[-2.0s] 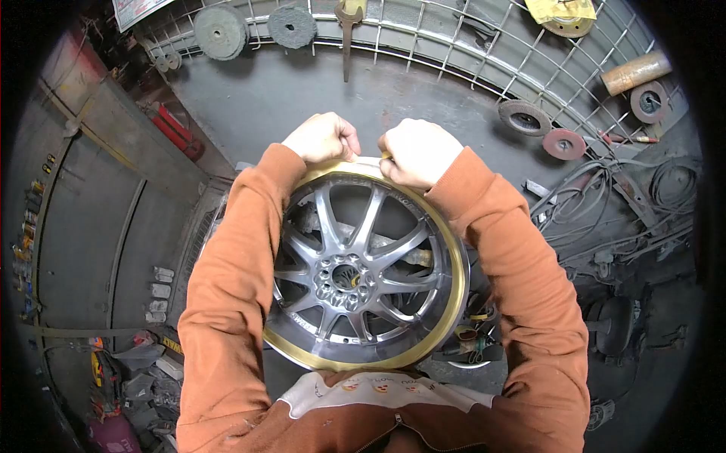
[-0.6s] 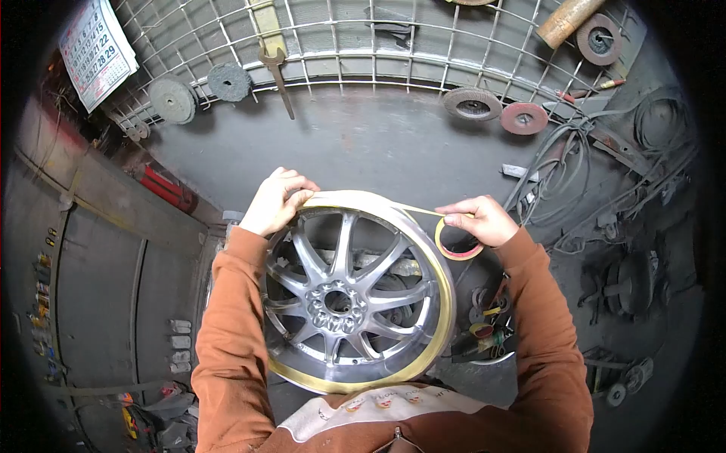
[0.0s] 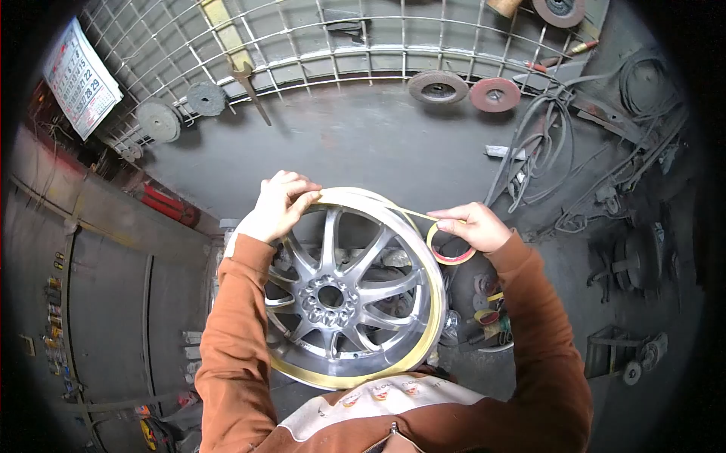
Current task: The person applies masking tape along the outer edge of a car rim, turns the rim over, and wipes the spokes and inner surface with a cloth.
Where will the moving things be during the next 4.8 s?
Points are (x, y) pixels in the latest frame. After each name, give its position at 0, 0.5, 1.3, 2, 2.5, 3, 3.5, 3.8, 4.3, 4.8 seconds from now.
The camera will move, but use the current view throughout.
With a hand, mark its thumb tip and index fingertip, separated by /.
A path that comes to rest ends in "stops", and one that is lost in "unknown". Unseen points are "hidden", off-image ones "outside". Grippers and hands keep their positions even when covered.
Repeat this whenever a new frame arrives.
yellow masking tape roll: (451, 241) (475, 288) (466, 344) (435, 365) (422, 377) (394, 394) (409, 410) (414, 405) (431, 401) (413, 402)
left hand: (314, 196)/(317, 190) (384, 220)/(389, 209) (437, 287)/(443, 270) (452, 385)/(450, 377) (437, 390)/(435, 388) (408, 401)/(403, 400) (419, 420)/(415, 421) (425, 415)/(421, 417) (442, 412)/(436, 414) (425, 411)/(420, 414)
right hand: (441, 225)/(431, 216) (469, 270)/(461, 259) (462, 332)/(460, 311) (439, 356)/(438, 337) (422, 367)/(425, 351) (403, 389)/(412, 375) (440, 354)/(433, 352) (440, 351)/(435, 353) (452, 350)/(448, 351) (437, 350)/(433, 351)

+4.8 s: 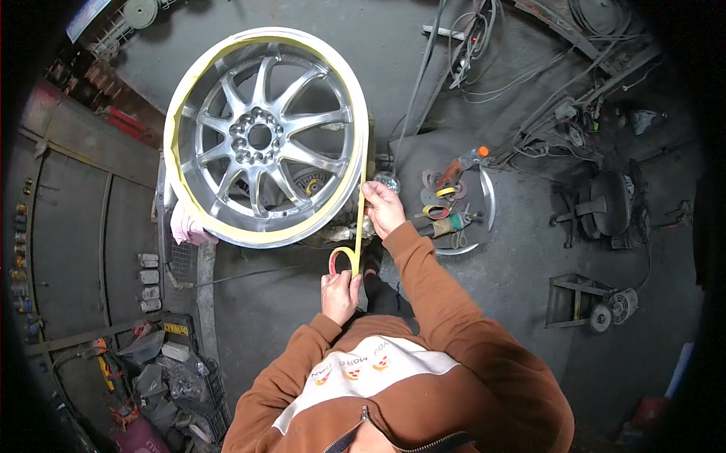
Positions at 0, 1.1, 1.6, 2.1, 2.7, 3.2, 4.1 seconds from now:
yellow masking tape roll: (344, 263) (271, 267) (246, 262) (228, 255) (216, 247) (185, 230) (178, 214)
left hand: (359, 276)/(352, 281) (286, 271)/(280, 281) (262, 262)/(254, 271) (245, 255)/(234, 261) (227, 256)/(218, 257) (194, 242)/(187, 242) (190, 221)/(184, 220)
right hand: (365, 186)/(360, 189) (358, 183)/(352, 192) (360, 182)/(355, 191) (361, 183)/(356, 188) (366, 184)/(365, 192) (367, 185)/(366, 194) (194, 224)/(197, 206)

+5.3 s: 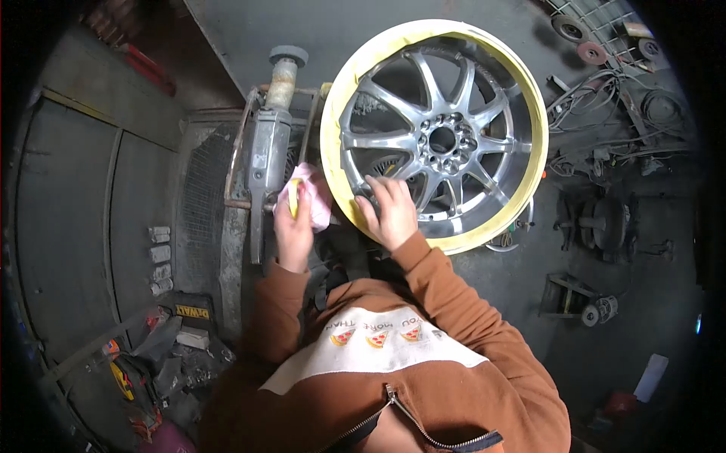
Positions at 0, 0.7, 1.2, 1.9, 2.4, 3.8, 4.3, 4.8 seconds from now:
yellow masking tape roll: (295, 197) (330, 38) (288, 112) (264, 133) (254, 196) (513, 209) stops
left hand: (303, 195)/(307, 193) (379, 57)/(343, 40) (344, 123)/(310, 113) (337, 138)/(307, 140) (403, 220)/(372, 216) (306, 215)/(297, 213) (307, 147)/(318, 155) (286, 149)/(307, 158)
right hand: (359, 204)/(367, 183) (344, 223)/(345, 190) (357, 206)/(358, 174) (470, 23)/(467, 18) (550, 127)/(561, 114) (515, 161)/(508, 157) (491, 106)/(480, 106) (498, 96)/(489, 98)

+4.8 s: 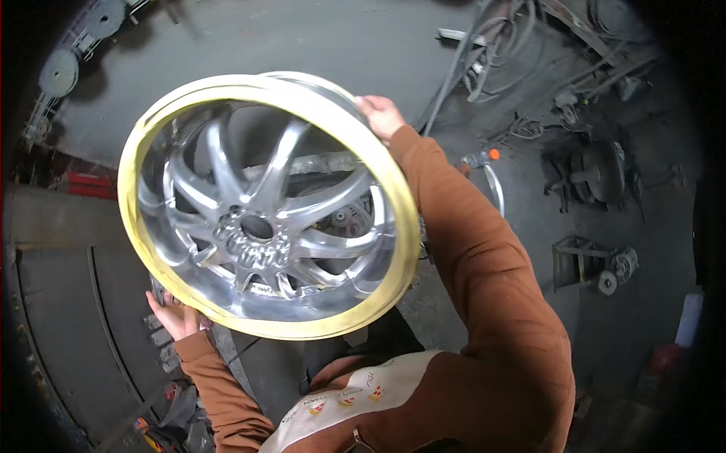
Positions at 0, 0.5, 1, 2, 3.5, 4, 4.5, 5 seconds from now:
silver alloy car rim: (268, 210) (270, 198) (286, 262) (258, 296) (262, 210) (266, 207) stops
left hand: (147, 292)/(168, 287) (156, 292)/(179, 278) (316, 58)/(252, 66) (202, 187)/(197, 131) (122, 216)/(130, 240) (129, 224)/(137, 236) (121, 227)/(138, 223) (179, 298)/(175, 294)
right hand: (356, 99)/(350, 106) (361, 77)/(359, 82) (371, 129)/(371, 138) (299, 234)/(303, 240) (438, 241)/(410, 224) (433, 236)/(411, 224) (434, 233)/(424, 223) (430, 330)/(430, 335)

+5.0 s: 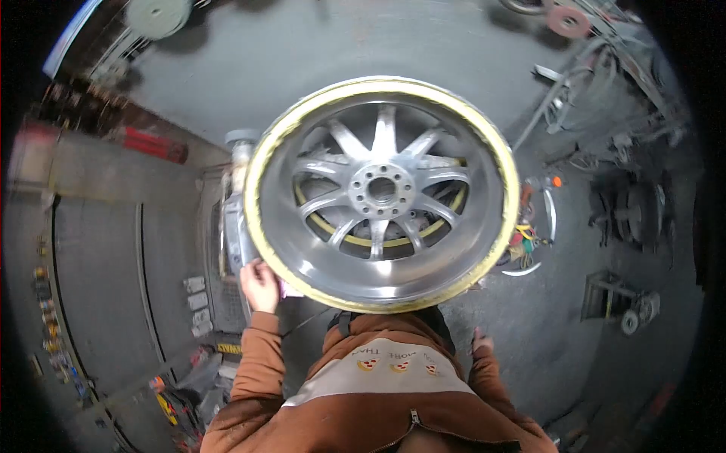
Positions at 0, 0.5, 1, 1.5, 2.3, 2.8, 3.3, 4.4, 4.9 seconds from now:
light pink cloth: (288, 289) (263, 275) (259, 351) (496, 353) (516, 273) (497, 238) (509, 256) (297, 175) (303, 169)
left hand: (263, 265)/(257, 261) (262, 280)/(258, 282) (266, 356)/(260, 341) (463, 357)/(456, 357) (462, 341)/(456, 335) (430, 338)/(421, 334) (421, 333)/(412, 331) (231, 197)/(247, 189) (232, 195)/(256, 191)
right hand: (479, 331)/(477, 335) (512, 303)/(506, 310) (404, 345)/(396, 331) (517, 326)/(506, 326) (510, 259)/(512, 248) (499, 239)/(496, 238) (509, 245)/(507, 235) (299, 188)/(302, 166) (304, 189)/(310, 171)

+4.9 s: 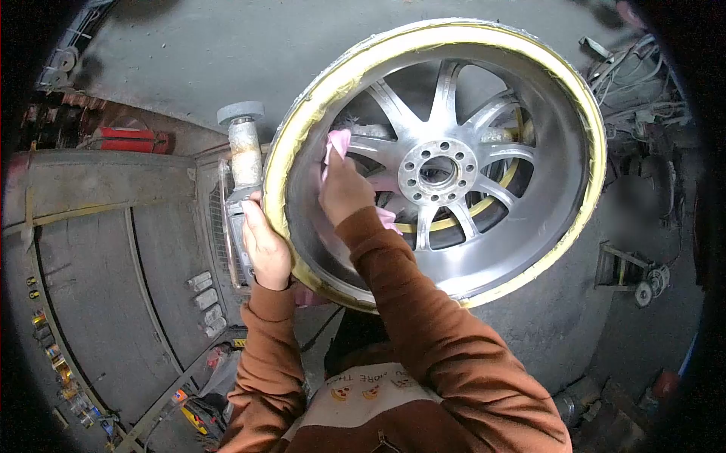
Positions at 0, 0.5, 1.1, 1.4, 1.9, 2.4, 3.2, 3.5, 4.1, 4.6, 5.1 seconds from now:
light pink cloth: (337, 149) (340, 141) (359, 149) (332, 161) (340, 158) (328, 173) (324, 173) (325, 164) (325, 164) (328, 163) (342, 151)
left hand: (241, 202)/(275, 189) (243, 202)/(276, 189) (242, 202)/(276, 189) (243, 201)/(277, 186) (249, 201)/(284, 193) (251, 200)/(286, 190) (239, 202)/(254, 182) (242, 203)/(250, 184) (236, 205)/(251, 185) (242, 201)/(256, 180) (241, 202)/(256, 180)
right hand: (336, 175)/(341, 150) (340, 169)/(342, 144) (351, 181)/(351, 156) (335, 189)/(334, 164) (342, 192)/(345, 166) (331, 196)/(324, 166) (325, 195)/(319, 168) (324, 194)/(323, 163) (327, 193)/(323, 165) (328, 187)/(325, 159) (347, 165)/(341, 141)

